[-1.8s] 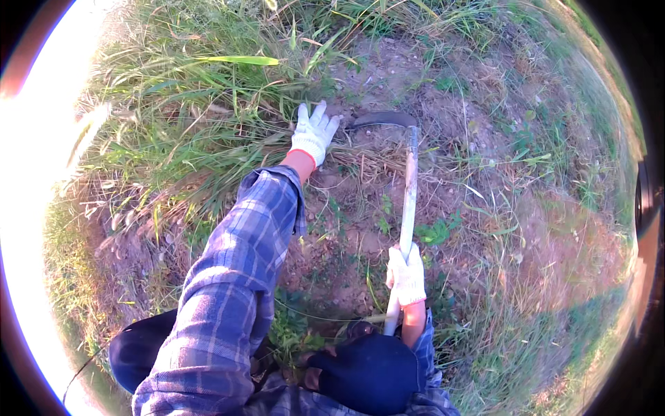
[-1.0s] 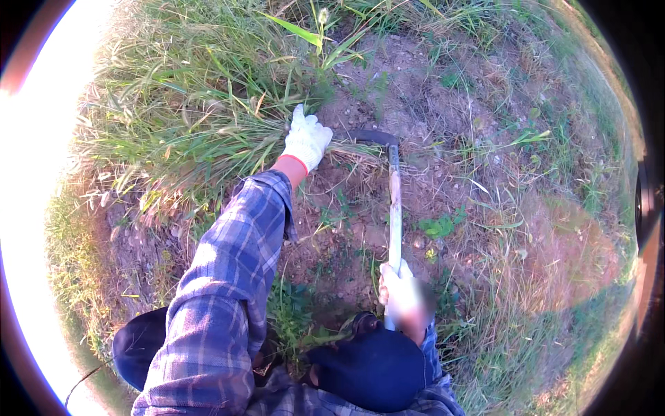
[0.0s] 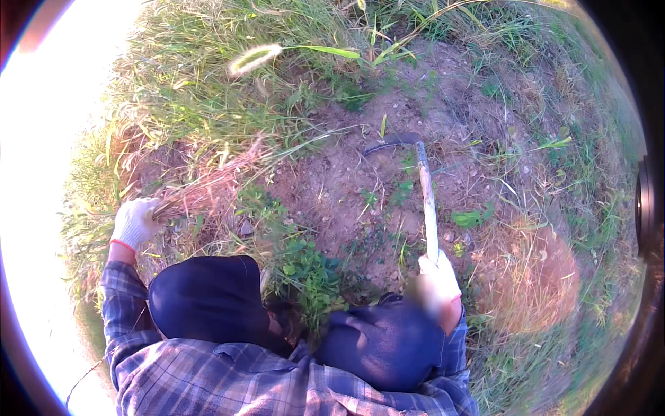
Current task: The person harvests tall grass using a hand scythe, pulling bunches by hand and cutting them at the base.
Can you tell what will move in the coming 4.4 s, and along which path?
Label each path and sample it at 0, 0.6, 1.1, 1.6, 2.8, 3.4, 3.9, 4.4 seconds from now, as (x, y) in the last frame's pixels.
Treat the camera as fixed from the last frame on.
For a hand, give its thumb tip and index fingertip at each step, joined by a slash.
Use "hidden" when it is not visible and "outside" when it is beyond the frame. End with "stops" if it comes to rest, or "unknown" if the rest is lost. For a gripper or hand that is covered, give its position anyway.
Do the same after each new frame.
hand scythe with pale wooden handle: (428, 198) (504, 188) (481, 189) (394, 160) (337, 127) (340, 134) (411, 193) (364, 194)
bundle of long grass stalks: (156, 211) (325, 194) (287, 130) (255, 173) (258, 162) (256, 136) (245, 175) (242, 182)
left hand: (160, 222)/(155, 203) (345, 207)/(366, 194) (305, 130)/(305, 119) (275, 163)/(284, 149) (277, 150)/(288, 135) (271, 127)/(267, 119) (265, 178)/(264, 163) (260, 187)/(267, 169)
right hand: (420, 259)/(424, 259) (470, 251)/(470, 248) (458, 256)/(456, 254) (389, 193)/(391, 201) (331, 151)/(335, 158) (340, 159)/(349, 164) (414, 252)/(424, 255) (369, 253)/(379, 251)

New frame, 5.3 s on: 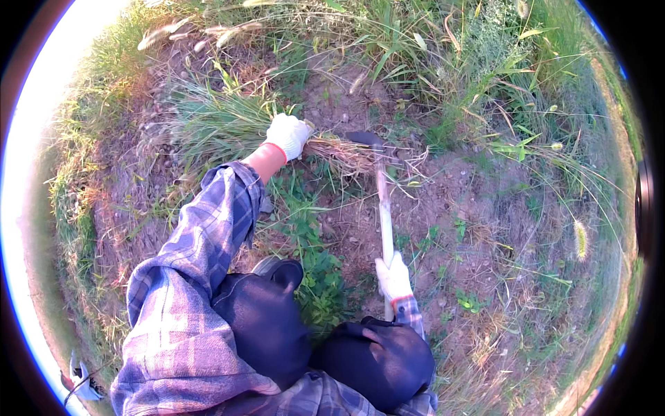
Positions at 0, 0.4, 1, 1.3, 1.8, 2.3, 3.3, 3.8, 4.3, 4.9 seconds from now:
hand scythe with pale wooden handle: (384, 213) (458, 295) (488, 268) (502, 275) (429, 292) (422, 177) (410, 227) (491, 262) (443, 214) (439, 297)
bundle of long grass stalks: (281, 137) (336, 245) (379, 196) (381, 195) (352, 182) (265, 126) (294, 132) (393, 151) (422, 122) (401, 168)
left hand: (298, 145)/(299, 137) (344, 264)/(346, 251) (393, 218)/(408, 210) (395, 218)/(405, 214) (362, 193)/(369, 180) (289, 128)/(293, 122) (311, 148)/(314, 136) (394, 171)/(412, 168) (444, 138)/(456, 135) (403, 185)/(410, 179)
right hand: (378, 259)/(386, 262) (433, 348)/(438, 348) (438, 311)/(439, 314) (443, 316)/(446, 319) (400, 339)/(403, 340) (403, 221)/(410, 224) (405, 290)/(414, 287) (465, 272)/(464, 277) (431, 229)/(437, 228) (414, 335)/(418, 335)

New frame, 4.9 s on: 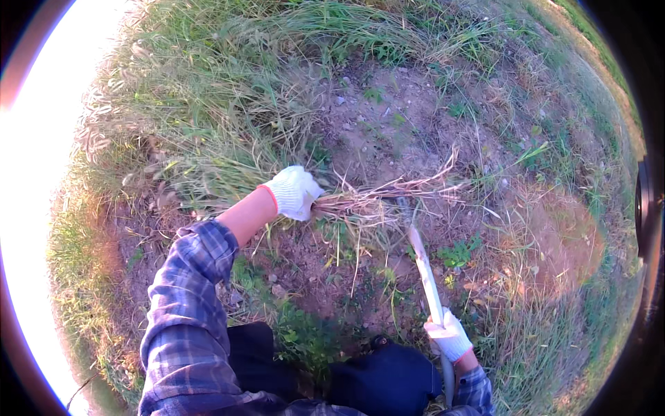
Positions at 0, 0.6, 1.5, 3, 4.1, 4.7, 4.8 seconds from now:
hand scythe with pale wooden handle: (425, 270) (365, 150) (368, 182) (418, 232) (481, 245) (442, 198) (436, 200)
bundle of long grass stalks: (296, 200) (249, 168) (260, 154) (270, 171) (95, 212) (127, 333) (142, 323)
left hand: (307, 212)/(313, 200) (263, 169)/(271, 151) (278, 146)/(280, 140) (285, 170)/(289, 153) (81, 215)/(82, 207) (136, 334)/(125, 321) (152, 318)/(141, 308)
right hand: (424, 320)/(430, 317) (353, 159)/(357, 163) (363, 221)/(374, 222) (417, 288)/(425, 284) (450, 310)/(455, 310) (431, 274)/(438, 273) (428, 277)/(435, 274)

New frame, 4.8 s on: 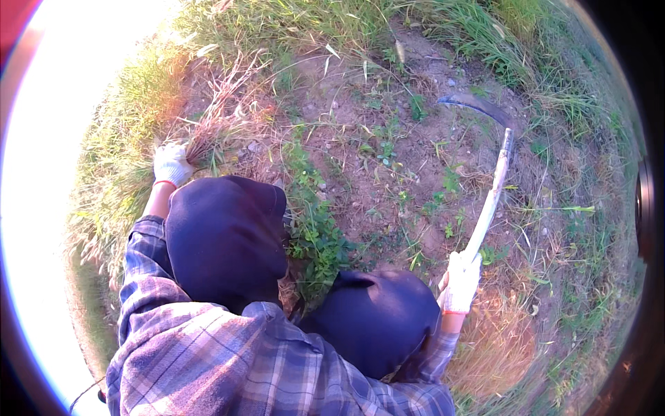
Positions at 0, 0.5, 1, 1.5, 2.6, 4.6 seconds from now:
hand scythe with pale wooden handle: (495, 191) (508, 131) (490, 98) (468, 85) (485, 120) (433, 154)
bundle of long grass stalks: (179, 161) (236, 166) (248, 182) (260, 168) (206, 121) (328, 94)
left hand: (192, 162)/(188, 149) (250, 165)/(241, 153) (259, 184)/(253, 179) (264, 184)/(263, 178) (205, 128)/(205, 121) (344, 100)/(351, 90)
right hand: (456, 253)/(462, 255) (504, 204)/(520, 204) (506, 138)/(522, 144) (482, 116)/(499, 113) (472, 159)/(479, 159) (438, 170)/(447, 172)

